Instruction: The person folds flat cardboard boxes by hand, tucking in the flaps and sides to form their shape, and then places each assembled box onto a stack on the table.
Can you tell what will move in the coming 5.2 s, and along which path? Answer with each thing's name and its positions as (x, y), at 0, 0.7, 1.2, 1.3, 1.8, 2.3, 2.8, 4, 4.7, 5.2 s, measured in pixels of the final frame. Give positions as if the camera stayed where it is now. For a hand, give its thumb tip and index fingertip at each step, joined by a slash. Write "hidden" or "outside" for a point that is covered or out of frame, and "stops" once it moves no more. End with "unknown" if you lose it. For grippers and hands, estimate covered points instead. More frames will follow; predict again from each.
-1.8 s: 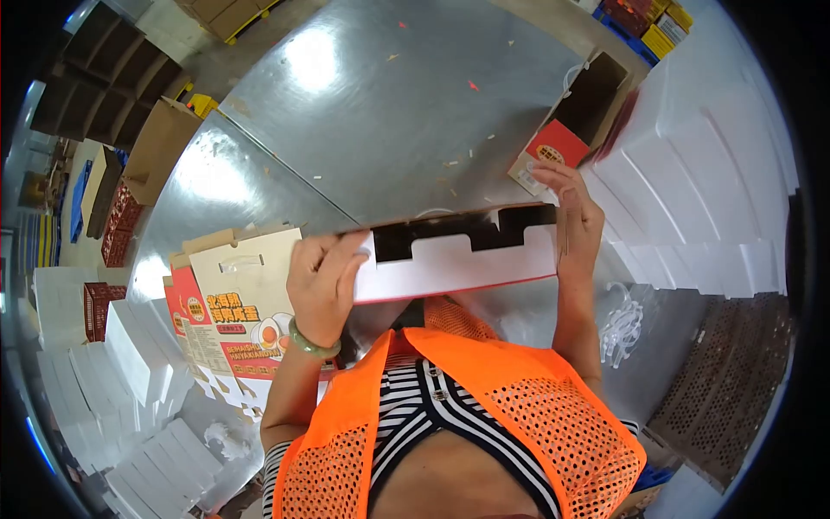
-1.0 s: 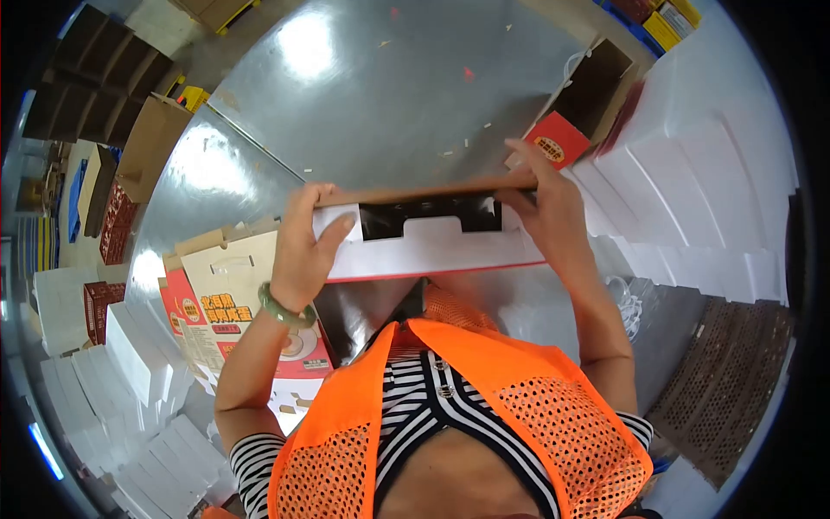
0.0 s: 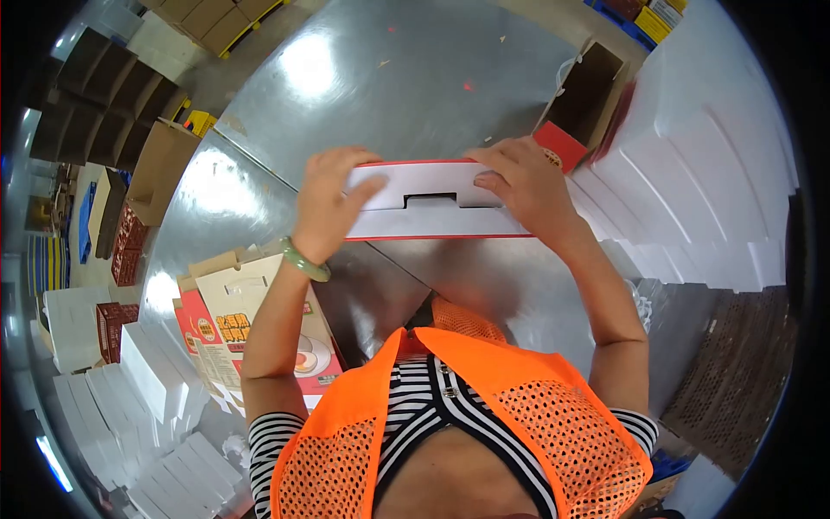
red and cream cardboard egg box: (434, 200) (450, 206) (397, 120) (383, 81) (497, 71) (535, 99) (528, 94) stops
red and cream cardboard egg box: (246, 324) (246, 324) (246, 324) (246, 324) (246, 324) (246, 324) (248, 350) (289, 269) (300, 242) (292, 271)
left hand: (371, 181)/(365, 160) (384, 245)/(390, 169) (301, 150)/(242, 93) (225, 137)/(160, 122) (465, 123)/(442, 78) (490, 158)/(485, 125) (249, 412)/(237, 416) (347, 194)/(335, 186) (304, 197)/(330, 176) (285, 207)/(320, 183)
right hand: (479, 185)/(474, 156) (491, 208)/(473, 150) (471, 182)/(443, 108) (467, 121)/(480, 77) (501, 142)/(491, 130) (473, 212)/(463, 212) (290, 267)/(288, 260) (403, 179)/(362, 151) (395, 232)/(376, 206) (364, 216)/(338, 187)

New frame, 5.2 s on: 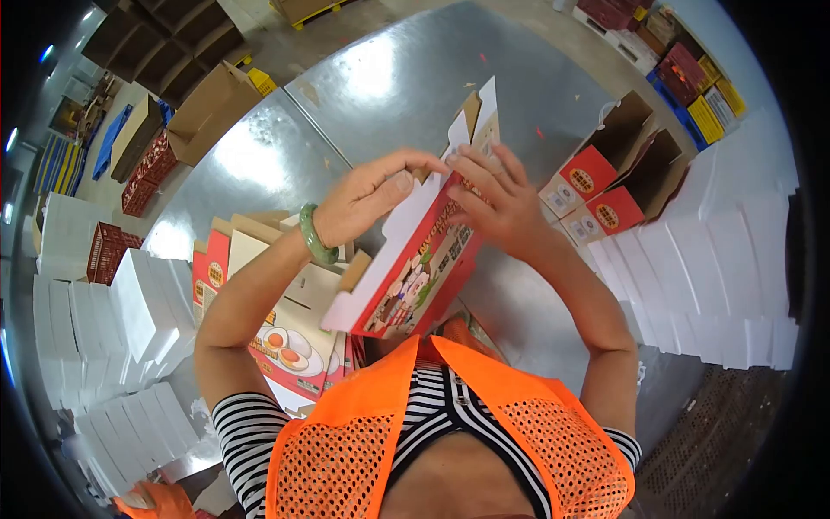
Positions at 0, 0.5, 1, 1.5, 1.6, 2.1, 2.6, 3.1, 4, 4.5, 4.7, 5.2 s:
red and cream cardboard egg box: (418, 240) (442, 263) (477, 272) (503, 288) (504, 296) (510, 299) (488, 302) (502, 299) (490, 256) (486, 245) (485, 247) (484, 148)
left hand: (412, 179)/(438, 170) (431, 198)/(450, 192) (350, 286)/(374, 283) (403, 330)/(425, 229) (389, 370)/(455, 250) (400, 355)/(395, 294) (420, 304)/(421, 298) (424, 300)/(431, 284) (463, 251)/(444, 238) (458, 235)/(453, 209) (453, 234)/(449, 209) (349, 192)/(366, 184)
right hand: (457, 216)/(451, 181) (482, 233)/(485, 198) (546, 320)/(551, 316) (567, 326)/(590, 319) (565, 332)/(593, 329) (587, 322)/(602, 314) (550, 310)/(557, 284) (613, 287)/(614, 281) (549, 265)/(555, 233) (538, 252)/(543, 204) (540, 279)/(548, 217) (558, 263)/(601, 188)

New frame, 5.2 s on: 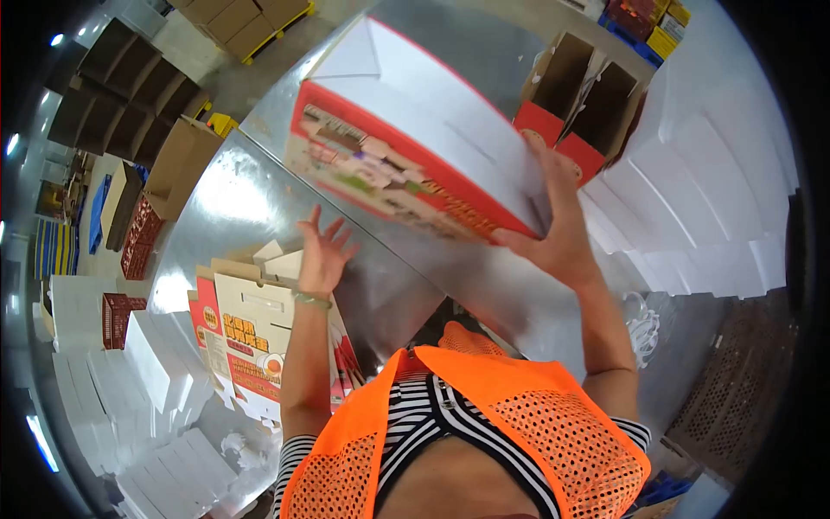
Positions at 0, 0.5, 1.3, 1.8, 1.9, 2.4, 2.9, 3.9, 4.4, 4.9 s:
red and cream cardboard egg box: (415, 136) (376, 108) (512, 86) stops
red and cream cardboard egg box: (253, 340) (253, 340) (253, 340) (254, 358) (249, 360) (355, 251) (435, 180) (383, 271) (393, 250) (389, 281)
red and cream cardboard egg box: hidden hidden hidden hidden hidden (213, 349) (221, 305) stops
left hand: (298, 215)/(318, 202) (315, 140)/(307, 126) (524, 78)/(493, 40) (288, 411)/(279, 418) (289, 415)/(278, 422) (255, 371)/(193, 350) (350, 242)/(347, 224) (428, 188)/(444, 183) (278, 281)/(294, 263) (318, 313)/(318, 289)
right hand: (505, 233)/(527, 141) (471, 150)/(459, 136) (436, 210)/(429, 206) (308, 314)/(295, 282) (309, 311)/(297, 284) (434, 187)/(426, 189) (561, 171)/(553, 162) (471, 220)/(462, 187) (500, 266)/(509, 264) (483, 265)/(498, 250)

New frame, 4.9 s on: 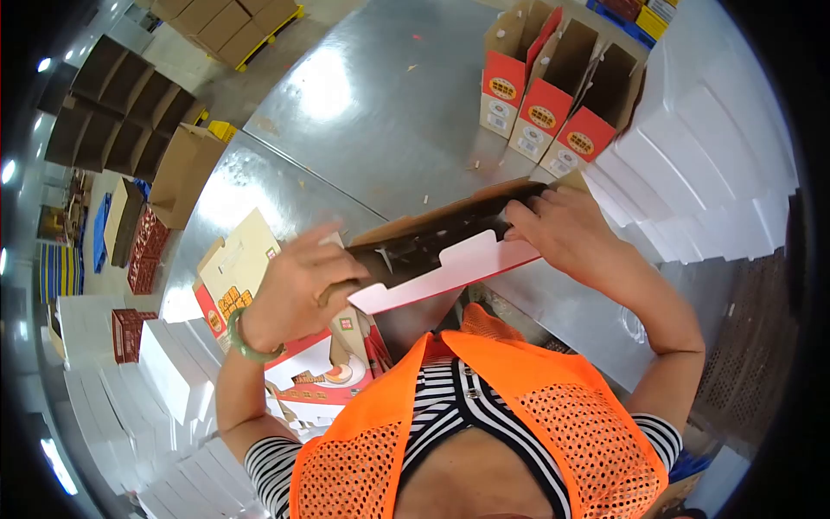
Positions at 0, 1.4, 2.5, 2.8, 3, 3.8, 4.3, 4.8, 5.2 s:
red and cream cardboard egg box: (441, 247) (440, 204) (447, 204) (404, 154) (321, 87) (469, 68) (466, 50) stops
red and cream cardboard egg box: (244, 279) (244, 279) (244, 279) (244, 279) (244, 279) (228, 313) (247, 321) (410, 226) (476, 166)
left hand: (355, 296)/(354, 270) (361, 207)/(320, 174) (386, 249)/(339, 174) (313, 204)/(284, 179) (248, 172)/(265, 150) (268, 244)/(252, 241) (239, 385)/(232, 381) (322, 270)/(324, 252) (346, 179)/(345, 168)
right hand: (516, 235)/(530, 219) (524, 181)/(534, 130) (503, 158)/(492, 130) (544, 189)/(514, 162) (506, 181)/(487, 135) (454, 46)/(465, 29) (249, 208)/(255, 194) (515, 159)/(512, 161) (502, 166)/(496, 131)

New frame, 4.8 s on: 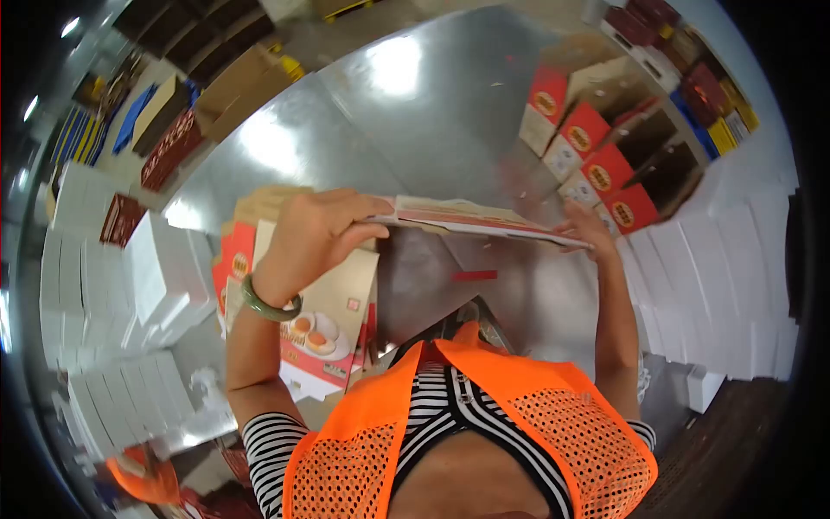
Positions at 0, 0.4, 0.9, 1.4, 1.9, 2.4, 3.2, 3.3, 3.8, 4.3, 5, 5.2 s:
red and cream cardboard egg box: (467, 221) (596, 191) (565, 172) (530, 187) (514, 194) (507, 210) (499, 177) (500, 178) (494, 188) (490, 197) (485, 216) (488, 216)
left hand: (372, 226)/(382, 210) (432, 154)/(433, 143) (443, 149)/(460, 130) (496, 205)/(535, 203) (394, 230)/(404, 187) (413, 265)/(426, 174) (408, 181)/(369, 137) (414, 194)/(373, 139) (424, 199)/(400, 181) (395, 197)/(398, 177) (412, 184)/(406, 191) (442, 201)/(424, 179)
right hand: (563, 205)/(558, 206) (568, 203)/(577, 171) (538, 193)/(541, 161) (543, 203)/(549, 192) (570, 237)/(583, 239) (551, 233)/(565, 235) (572, 185)/(582, 162) (567, 188)/(576, 155) (551, 225)/(567, 179) (565, 212)/(568, 175) (555, 226)/(544, 216) (544, 229)/(537, 205)

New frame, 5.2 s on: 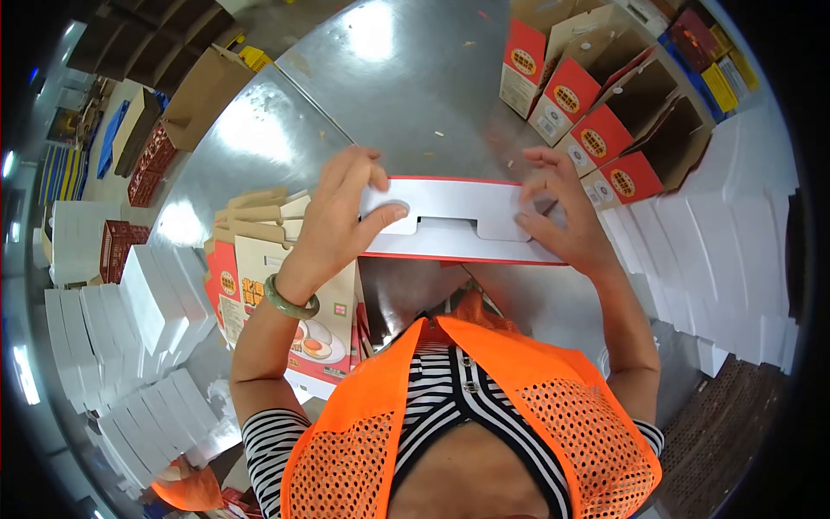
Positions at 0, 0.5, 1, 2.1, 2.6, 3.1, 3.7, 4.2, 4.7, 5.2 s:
red and cream cardboard egg box: (456, 221) (448, 221) (445, 211) (420, 22) (505, 30) (499, 20) stops
red and cream cardboard egg box: (279, 305) (279, 305) (279, 305) (279, 305) (313, 302) (305, 298) (385, 229) (515, 181) (445, 198) (494, 178)
left hand: (403, 206)/(380, 184) (372, 217)/(388, 172) (369, 211)/(361, 151) (394, 84)/(400, 77) (260, 366)/(248, 376) (286, 385)/(296, 388) (227, 292)/(139, 263) (386, 179)/(414, 156) (418, 201)/(444, 156) (445, 298)/(490, 220)
right hand: (528, 223)/(518, 196) (529, 222)/(510, 172) (534, 263)/(570, 169) outside (506, 11)/outside (360, 212)/(329, 174) (543, 214)/(541, 188) (598, 201)/(639, 184) (510, 175)/(510, 155) (533, 208)/(535, 208)

